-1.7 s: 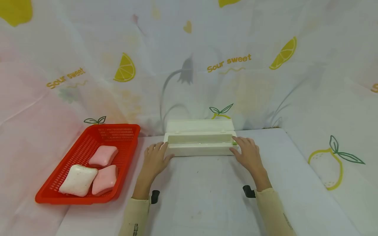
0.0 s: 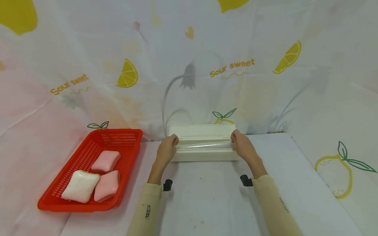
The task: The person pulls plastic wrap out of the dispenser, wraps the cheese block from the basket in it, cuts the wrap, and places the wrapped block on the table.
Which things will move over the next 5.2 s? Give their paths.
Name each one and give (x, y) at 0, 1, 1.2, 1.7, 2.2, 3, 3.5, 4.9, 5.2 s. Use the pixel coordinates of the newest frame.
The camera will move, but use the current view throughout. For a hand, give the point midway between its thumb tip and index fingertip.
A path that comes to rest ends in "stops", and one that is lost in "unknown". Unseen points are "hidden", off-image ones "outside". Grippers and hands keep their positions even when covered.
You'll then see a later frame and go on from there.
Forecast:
clear plastic wrap sheet: (204, 144) (205, 139) (205, 137) (204, 133) (203, 130) (202, 129) (202, 139) (201, 189) (202, 190)
left hand: (175, 142) (171, 132) (169, 128) (163, 119) (158, 111) (145, 105) (139, 131) (167, 214) (169, 216)
right hand: (230, 139) (232, 129) (233, 125) (236, 116) (242, 107) (246, 106) (247, 134) (231, 220) (229, 222)

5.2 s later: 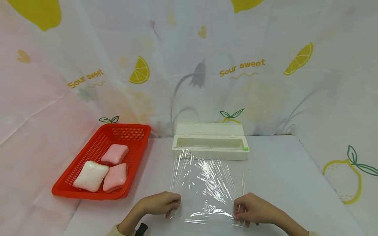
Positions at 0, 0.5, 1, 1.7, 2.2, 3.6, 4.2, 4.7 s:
white cheese block: (91, 176) (91, 176) (91, 176) (91, 176) (91, 176) (94, 179) (102, 165) (130, 166)
left hand: (174, 210) (174, 212) (174, 215) (170, 207) (142, 176) (95, 171) (101, 160) (126, 160)

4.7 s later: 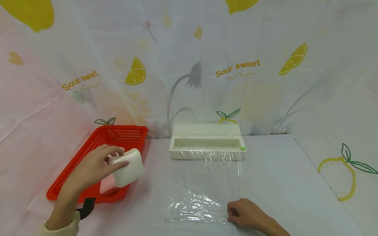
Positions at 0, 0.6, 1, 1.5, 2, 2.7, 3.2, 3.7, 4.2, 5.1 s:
white cheese block: (127, 168) (176, 187) (192, 191) (202, 193) (203, 192) stops
clear plastic wrap sheet: (205, 187) (205, 187) (207, 187) (206, 187) (206, 186) (206, 186) (205, 186) (205, 184) (204, 180) (205, 179)
left hand: (122, 161) (170, 177) (187, 180) (198, 182) (201, 180) (187, 192) (179, 222) (175, 217) (175, 202) (180, 193)
right hand: (227, 220) (226, 220) (226, 220) (226, 219) (226, 220) (226, 219) (226, 220) (227, 220) (226, 207) (223, 192)

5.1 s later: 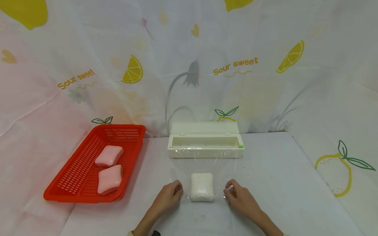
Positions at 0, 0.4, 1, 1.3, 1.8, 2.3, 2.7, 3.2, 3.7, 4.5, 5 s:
white cheese block: (202, 187) (202, 187) (202, 186) (202, 185) (203, 177) (202, 168) (201, 162) stops
clear plastic wrap sheet: (203, 177) (203, 176) (203, 176) (203, 175) (203, 170) (203, 164) (200, 160) (202, 156) (203, 156) (205, 158) (206, 158)
left hand: (179, 191) (181, 193) (192, 198) (192, 194) (193, 178) (190, 163) (189, 155) stops
right hand: (222, 190) (218, 194) (209, 200) (208, 195) (207, 179) (206, 166) (205, 156) (206, 154) (207, 152) (235, 144) (234, 146)

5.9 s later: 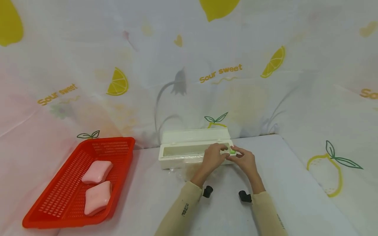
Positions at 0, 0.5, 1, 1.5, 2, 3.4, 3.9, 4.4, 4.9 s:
clear plastic wrap sheet: (191, 168) (191, 168) (191, 168) (191, 168) (191, 168) (189, 170) (186, 172) stops
green sliding cutter: (233, 152) (232, 152) (230, 153) (188, 155) (161, 157) hidden (161, 157) stops
left hand: (225, 153) (230, 153) (226, 153) (186, 155) (157, 158) (165, 164) (168, 166) (178, 168) (178, 172)
right hand: (226, 153) (228, 152) (226, 153) (227, 153) (227, 152) (223, 158) (217, 160) (211, 165) (204, 172)

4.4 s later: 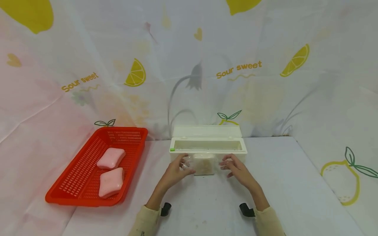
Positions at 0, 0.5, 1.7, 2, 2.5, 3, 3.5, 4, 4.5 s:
white cheese block: (204, 165) (204, 166) (204, 176) (202, 188) (202, 202) (201, 202) (202, 199) stops
clear plastic wrap sheet: (204, 164) (204, 165) (204, 176) (202, 189) (202, 202) (201, 202) (202, 199) stops
left hand: (189, 162) (188, 166) (192, 162) (198, 169) (204, 179) (194, 187) (194, 225) (197, 222) (196, 214)
right hand: (221, 161) (214, 168) (214, 184) (209, 202) (203, 220) (206, 218) (206, 222) (202, 225) (202, 215)

